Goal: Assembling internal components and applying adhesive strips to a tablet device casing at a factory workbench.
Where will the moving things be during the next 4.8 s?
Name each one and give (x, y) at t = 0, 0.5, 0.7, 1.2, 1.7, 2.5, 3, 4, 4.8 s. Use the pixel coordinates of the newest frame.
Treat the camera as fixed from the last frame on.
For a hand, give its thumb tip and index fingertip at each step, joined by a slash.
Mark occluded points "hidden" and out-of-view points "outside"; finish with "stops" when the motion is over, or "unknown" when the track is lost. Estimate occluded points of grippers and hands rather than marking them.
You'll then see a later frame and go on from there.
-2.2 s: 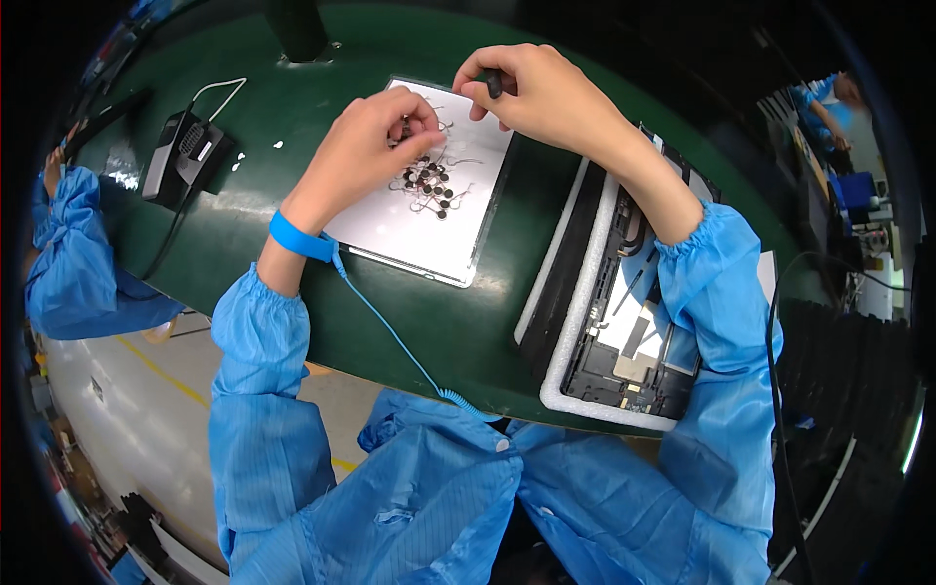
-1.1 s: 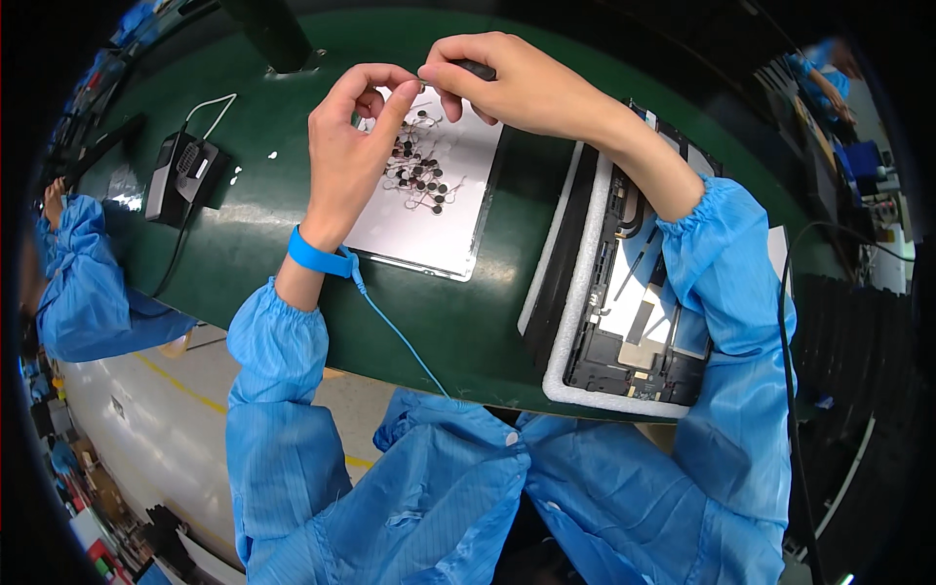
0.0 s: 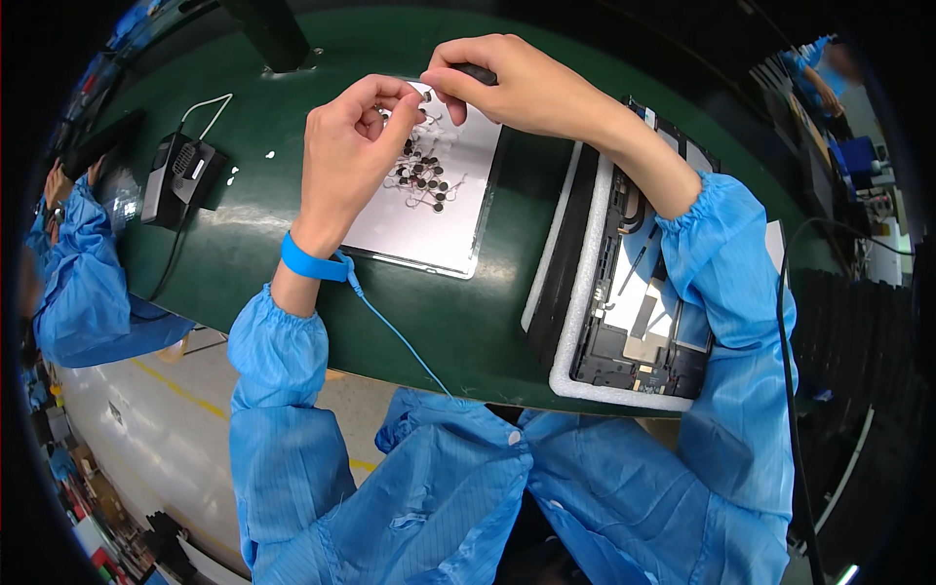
black tweezers: (475, 73) (470, 81) (471, 83) (470, 85) (523, 60) (792, 193) (770, 188) (716, 171) (758, 238)
small round wired component: (424, 94) (424, 99) (425, 101) (423, 105) (479, 81) (774, 164) (754, 170) (690, 184) hidden
left hand: (408, 97)/(409, 92) (419, 99)/(425, 98) (420, 105)/(424, 104) (416, 106)/(422, 110) (418, 128)/(406, 136) (775, 182)/(797, 164) (750, 173)/(760, 164) (697, 188)/(692, 176) (688, 155)/(706, 118)
right hand: (428, 79)/(441, 95) (428, 89)/(437, 104) (429, 90)/(438, 108) (426, 93)/(439, 111) (479, 62)/(498, 84) (787, 180)/(745, 149) (760, 178)/(738, 166) (693, 173)/(697, 163) (718, 234)/(743, 212)

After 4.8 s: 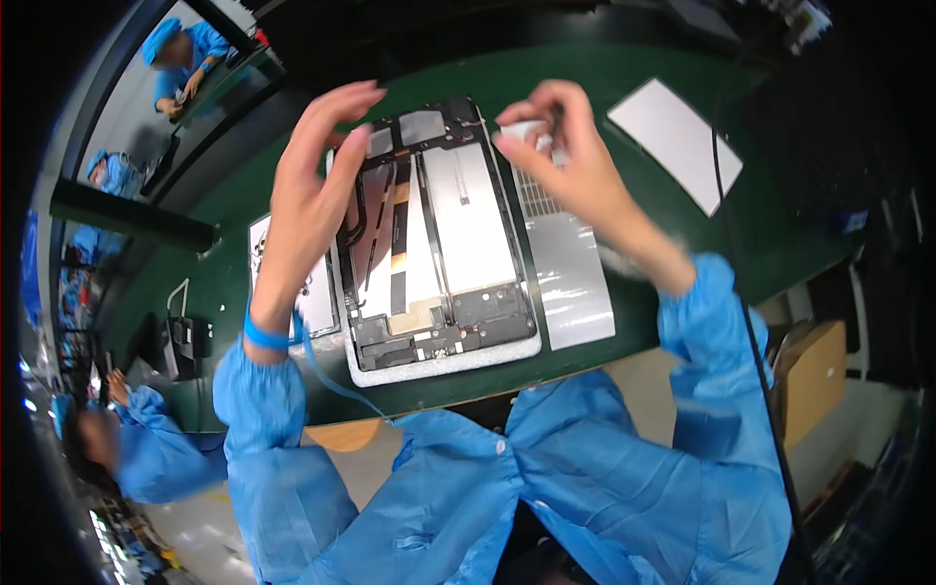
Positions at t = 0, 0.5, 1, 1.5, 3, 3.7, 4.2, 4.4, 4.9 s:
black tweezers: (556, 117) (550, 123) (462, 25) (554, 53) (625, 166) (448, 73) (415, 104) stops
tablet casing on white foam: (431, 238) (358, 201) (390, 68) (278, 130) stops
small gray adhesive strip: hidden hidden hidden hidden (579, 202) (467, 171) (376, 157) stops
left hand: (364, 144)/(366, 100) (304, 248)/(308, 174) (392, 248)/(345, 191) (273, 345)/(236, 302) (598, 276)/(596, 231) (342, 207)/(339, 176) (366, 190)/(353, 148) (368, 190)/(355, 151) (360, 194)/(369, 170)
right hand: (491, 156)/(524, 110) (491, 140)/(518, 91) (440, 42)/(449, 27) (527, 53)/(517, 56) (604, 170)/(600, 174) (427, 90)/(427, 92) (399, 109)/(406, 111) (400, 110)/(407, 111) (391, 120)/(400, 118)

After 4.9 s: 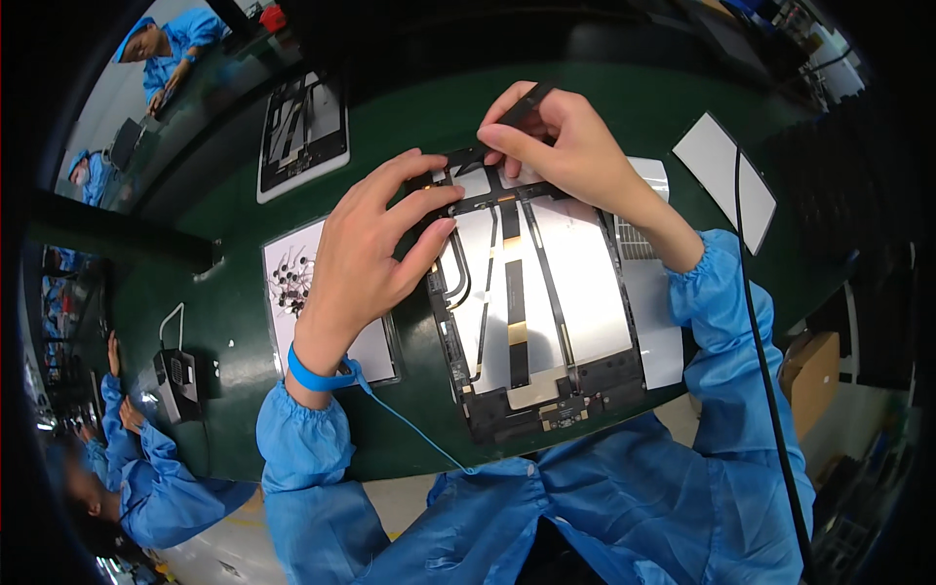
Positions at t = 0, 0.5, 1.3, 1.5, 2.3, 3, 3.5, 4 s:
black tweezers: (509, 117) (695, 142) (654, 170) (679, 154) (579, 115) (582, 114) (581, 116) (612, 88)
small gray adhesive strip: hidden hidden (620, 195) (633, 167) (528, 160) (535, 161) (537, 159) hidden
left hand: (438, 223)/(450, 194) (474, 182)/(491, 156) (606, 239)/(627, 217) (613, 219)/(628, 200) (499, 176)/(514, 155) (495, 178)/(521, 163) (496, 180)/(527, 164) (472, 189)/(509, 161)
right hand: (484, 135)/(487, 133) (666, 141)/(657, 131) (645, 174)/(635, 172) (670, 152)/(654, 150) (569, 110)/(557, 122) (571, 113)/(554, 121) (567, 114)/(556, 122) (592, 95)/(575, 80)

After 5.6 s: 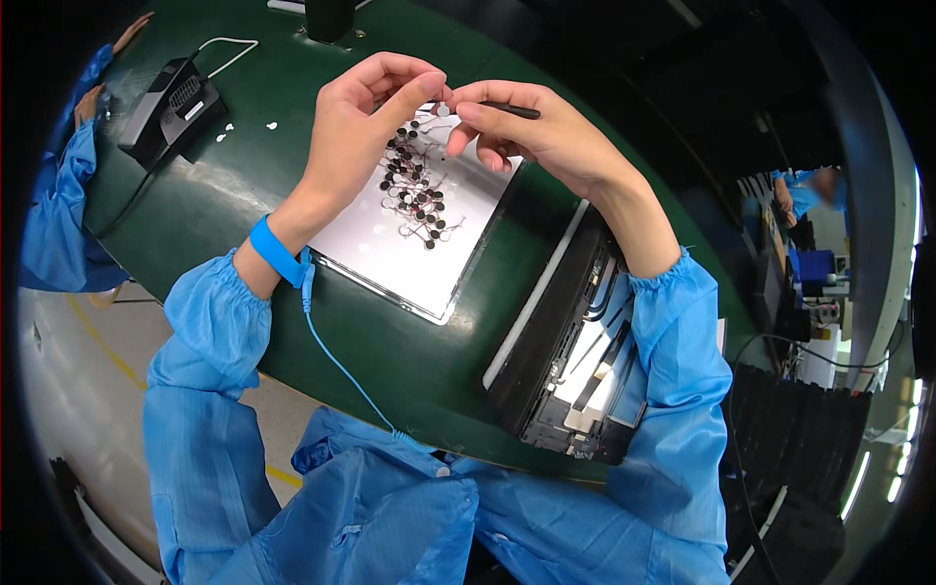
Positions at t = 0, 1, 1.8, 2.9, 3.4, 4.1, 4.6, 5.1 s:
black tweezers: (497, 108) (515, 104) (571, 72) (694, 308) (671, 298) (676, 274) (676, 257) (675, 257)
small round wired component: (442, 105) (456, 102) (511, 58) (674, 288) (653, 286) (646, 281) stops
left hand: (433, 83)/(437, 79) (445, 110)/(439, 97) (421, 136)/(421, 130) (646, 286)/(664, 267) (648, 295)/(654, 280) (646, 289)/(648, 279) stops
right hand: (457, 106)/(440, 118) (468, 108)/(453, 119) (529, 61)/(511, 57) (685, 295)/(679, 284) (656, 292)/(658, 279) (650, 281)/(659, 258) (651, 280)/(654, 242) (648, 279)/(654, 242)

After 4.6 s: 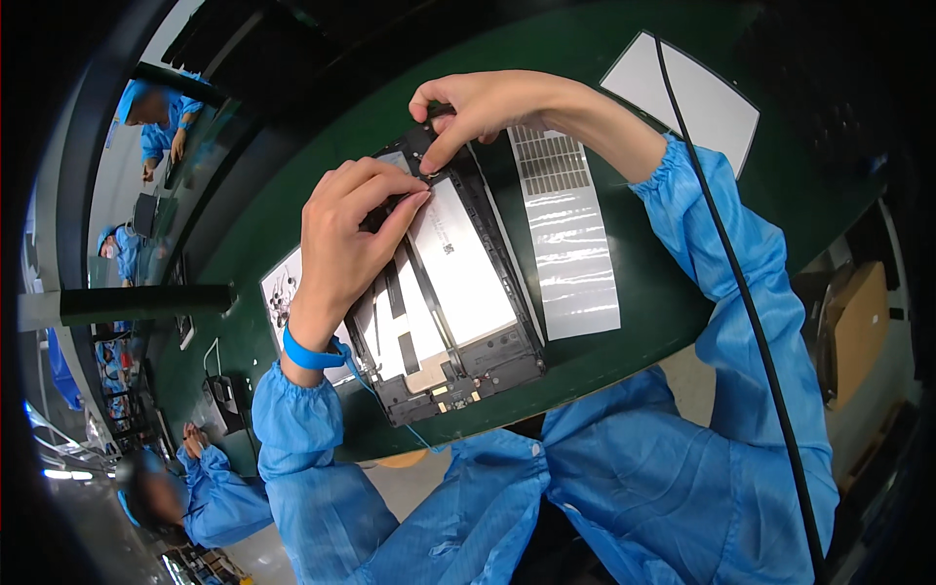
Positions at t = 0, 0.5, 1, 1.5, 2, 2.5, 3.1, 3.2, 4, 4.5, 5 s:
black tweezers: (440, 111) (442, 111) (434, 116) (455, 116) (544, 156) (508, 144) (397, 41) (405, 43) (610, 76) (578, 102) (576, 105)
open black tablet casing: (434, 285) (434, 285) (434, 285) (434, 285) (434, 285) (379, 224) (377, 82) (389, 83) (297, 158) stops
left hand: (417, 195)/(414, 186) (415, 194)/(410, 186) (410, 191)/(403, 186) (417, 173)/(403, 176) (334, 249)/(294, 200) (292, 318)/(279, 236) (407, 268)/(362, 225) (409, 266)/(363, 222) (528, 177)/(553, 152) (536, 187)/(560, 159) (540, 185)/(567, 155)
right hand: (426, 173)/(428, 126) (426, 174)/(427, 127) (426, 179)/(425, 132) (432, 174)/(441, 124) (506, 220)/(525, 163) (442, 172)/(464, 111) (382, 58)/(391, 37) (386, 57)/(391, 35) (602, 65)/(571, 65) (565, 108)/(555, 109) (560, 112)/(557, 116)

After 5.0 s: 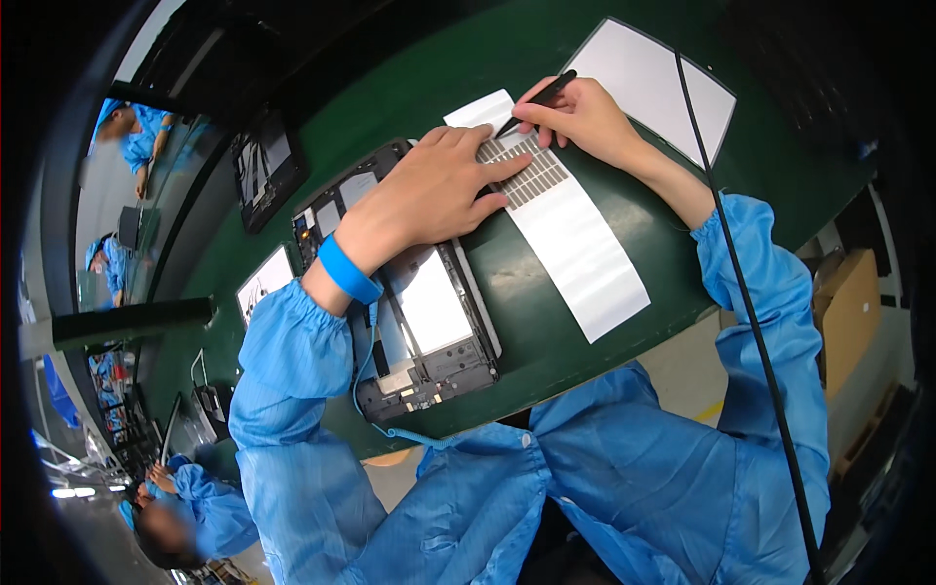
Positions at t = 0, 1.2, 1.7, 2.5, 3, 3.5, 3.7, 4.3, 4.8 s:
black tweezers: (535, 102) (331, 176) (332, 194) (329, 172) (344, 112) (275, 168) (382, 94) (542, 92) (525, 98)
small gray adhesive strip: (494, 145) hidden (318, 257) hidden hidden hidden hidden hidden hidden
left hand: (499, 190)/(527, 156) (292, 272)/(279, 244) (305, 281)/(302, 261) (316, 291)/(318, 262) (251, 299)/(247, 297) (264, 293)/(256, 293) (268, 295)/(262, 293) (462, 201)/(476, 172) (472, 194)/(496, 167)
right hand: (518, 111)/(517, 114) (315, 194)/(325, 189) (315, 199)/(325, 194) (312, 188)/(317, 183) (329, 114)/(321, 112) (265, 178)/(259, 169) (358, 115)/(352, 99) (526, 91)/(524, 93) (507, 104)/(506, 108)

